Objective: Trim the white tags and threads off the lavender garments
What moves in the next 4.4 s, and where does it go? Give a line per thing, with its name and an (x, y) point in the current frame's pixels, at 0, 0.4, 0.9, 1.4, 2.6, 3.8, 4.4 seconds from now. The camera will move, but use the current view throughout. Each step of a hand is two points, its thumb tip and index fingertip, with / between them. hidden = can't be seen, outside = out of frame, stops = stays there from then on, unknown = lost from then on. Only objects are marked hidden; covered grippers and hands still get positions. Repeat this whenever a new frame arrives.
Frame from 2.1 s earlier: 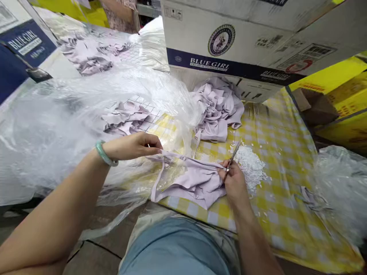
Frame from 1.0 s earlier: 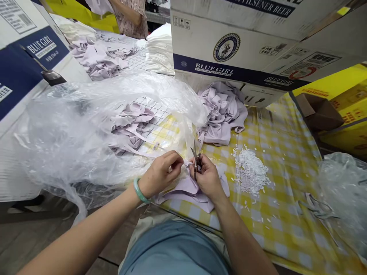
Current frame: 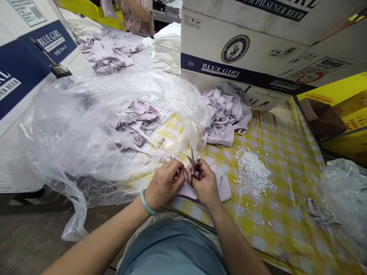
metal scissors: (194, 165) (198, 162) (196, 160) (196, 159) (199, 183) (262, 185) (261, 201)
lavender garment: (198, 186) (196, 186) (198, 185) (194, 186) (203, 182) (228, 190) (226, 181)
left hand: (183, 171)/(184, 174) (180, 171)/(182, 175) (180, 174)/(182, 179) (174, 174)/(178, 177) (188, 182)/(179, 187) (244, 164)/(243, 163) (263, 184)/(260, 195)
right hand: (185, 172)/(190, 168) (185, 168)/(190, 165) (184, 166)/(192, 165) (184, 163)/(192, 161) (187, 188)/(199, 181) (239, 188)/(247, 185) (252, 211)/(265, 213)

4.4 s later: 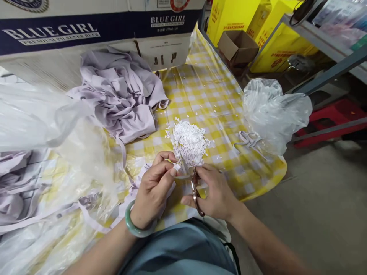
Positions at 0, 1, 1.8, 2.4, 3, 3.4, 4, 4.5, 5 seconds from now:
metal scissors: (191, 177) (192, 180) (198, 179) (208, 178) (153, 150) (124, 199) (104, 195) (113, 179) (74, 199)
lavender garment: (138, 191) (143, 189) (149, 183) (141, 189) (138, 202) (124, 220) (87, 231) (97, 215) outside
left hand: (175, 167)/(178, 181) (182, 171)/(185, 182) (191, 170)/(193, 181) (186, 194)/(196, 201) (100, 235)/(115, 230) outside outside (66, 250)/(88, 250) outside
right hand: (183, 197)/(198, 187) (183, 196)/(201, 191) (189, 192)/(207, 193) (181, 194)/(188, 186) (142, 167)/(151, 154) (111, 216)/(113, 208) (88, 212)/(86, 203) (85, 201)/(95, 188) (24, 258)/(71, 215)

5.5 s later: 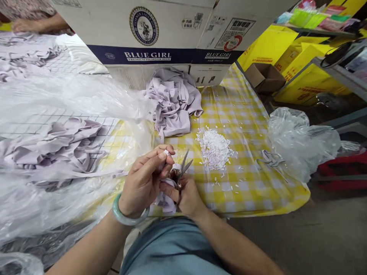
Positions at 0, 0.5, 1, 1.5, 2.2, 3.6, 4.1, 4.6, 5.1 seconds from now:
metal scissors: (181, 173) (216, 170) (214, 173) (213, 179) (214, 180) (183, 113) (186, 107) (171, 154) (170, 173)
lavender garment: (167, 195) (190, 187) (183, 181) (180, 173) (182, 171) (166, 124) (169, 97) stops
lavender garment: hidden hidden hidden hidden hidden hidden (47, 150) (30, 168) (80, 165)
left hand: (167, 154)/(174, 164) (202, 161)/(208, 173) (202, 161)/(205, 172) (206, 167)/(210, 178) (210, 170)/(218, 178) (152, 116)/(163, 112) (132, 179)/(145, 178) (159, 186)/(167, 180) (127, 178)/(126, 180)
right hand: (158, 186)/(165, 182) (198, 178)/(201, 171) (201, 184)/(210, 183) (201, 192)/(217, 191) (203, 191)/(220, 193) (167, 119)/(171, 112) (175, 109)/(186, 106) (156, 163)/(167, 160) (156, 186)/(168, 177)

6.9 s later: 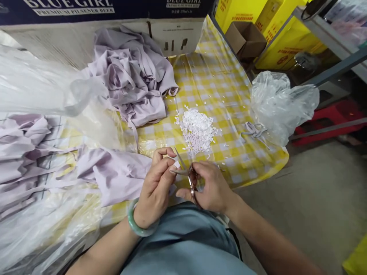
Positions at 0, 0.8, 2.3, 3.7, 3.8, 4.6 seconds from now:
metal scissors: (189, 173) (189, 175) (221, 165) (172, 123) (163, 134) (156, 174)
lavender garment: (118, 174) (130, 169) (129, 171) (151, 168) (144, 174) (138, 197)
left hand: (175, 164)/(180, 176) (178, 168)/(183, 178) (210, 192)/(208, 192) (125, 179)/(133, 184) (115, 182)/(124, 190) (113, 166)/(127, 177)
right hand: (176, 194)/(195, 184) (176, 195)/(196, 188) (204, 175)/(208, 171) (159, 136)/(166, 131) (147, 153)/(153, 141) (130, 193)/(145, 178)

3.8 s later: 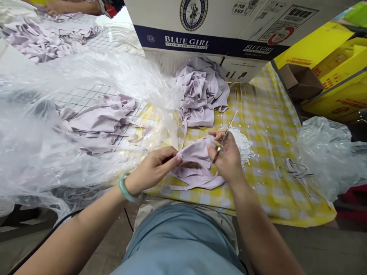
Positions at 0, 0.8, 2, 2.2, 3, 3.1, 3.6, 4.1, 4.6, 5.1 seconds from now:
metal scissors: (224, 137) (210, 164) (231, 183) (232, 184) (262, 195) (236, 185) (274, 123) (220, 68) (177, 145) (158, 156)
lavender garment: (196, 162) (186, 177) (179, 167) (178, 166) (193, 171) (192, 178) (204, 145) (192, 81) stops
large clear plastic bag: (63, 122) (63, 122) (63, 122) (63, 122) (63, 122) (63, 122) (63, 122) (63, 122) (56, 137) (67, 139)
left hand: (183, 157)/(182, 167) (197, 145)/(200, 156) (229, 172)/(231, 185) (229, 173)/(233, 184) (221, 195)/(217, 197) (197, 171)/(192, 171) (202, 133)/(210, 126) (181, 144)/(187, 144) (149, 149)/(151, 154) (131, 113)/(130, 120)
right hand: (206, 147)/(214, 141) (192, 169)/(200, 164) (220, 189)/(235, 197) (221, 190)/(237, 198) (238, 192)/(248, 180) (221, 190)/(231, 171) (247, 122)/(255, 126) (204, 72)/(209, 74) (163, 152)/(171, 148) (149, 162)/(155, 157)

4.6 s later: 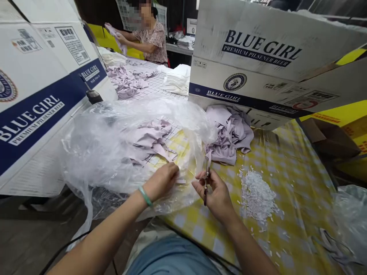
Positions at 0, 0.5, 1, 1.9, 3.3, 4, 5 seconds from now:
metal scissors: (206, 179) (187, 183) (216, 187) (234, 202) (254, 242) (250, 240) (275, 250)
lavender garment: (148, 141) (150, 135) (158, 139) (200, 174) (218, 186) (220, 188) (221, 191)
large clear plastic bag: (123, 149) (122, 149) (131, 152) (218, 158) stops
left hand: (176, 174)/(177, 178) (169, 139)/(167, 144) (156, 103)/(146, 109) (226, 208)/(229, 220) (252, 219)/(252, 232) (250, 223)/(254, 236) (262, 229)/(265, 244)
right hand: (194, 182)/(199, 179) (179, 187)/(183, 184) (204, 185)/(209, 182) (216, 207)/(217, 193) (237, 245)/(248, 255) (237, 244)/(252, 260) (259, 243)/(260, 253)

